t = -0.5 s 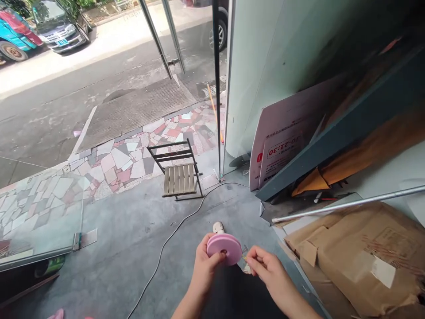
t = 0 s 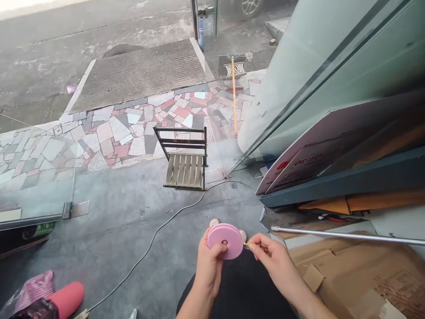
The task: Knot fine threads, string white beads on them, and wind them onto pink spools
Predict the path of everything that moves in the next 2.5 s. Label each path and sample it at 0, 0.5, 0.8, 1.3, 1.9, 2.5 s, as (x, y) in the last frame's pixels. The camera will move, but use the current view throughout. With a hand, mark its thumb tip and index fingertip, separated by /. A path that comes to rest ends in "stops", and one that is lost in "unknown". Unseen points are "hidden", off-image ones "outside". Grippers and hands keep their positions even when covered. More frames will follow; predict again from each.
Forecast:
pink spool: (224, 241) (233, 233) (238, 231) (229, 228) (232, 225) hidden
fine thread with yellow tip: (246, 245) (253, 236) (258, 232) (254, 226) (238, 189) (242, 185)
left hand: (227, 244)/(223, 231) (236, 237)/(229, 227) (242, 235)/(235, 224) (233, 231)/(226, 222) (222, 212)/(223, 210) (221, 222)/(223, 220)
right hand: (249, 241)/(252, 253) (253, 231)/(255, 243) (258, 227)/(262, 237) (255, 224)/(257, 233) (239, 187)/(239, 188) (241, 183)/(243, 183)

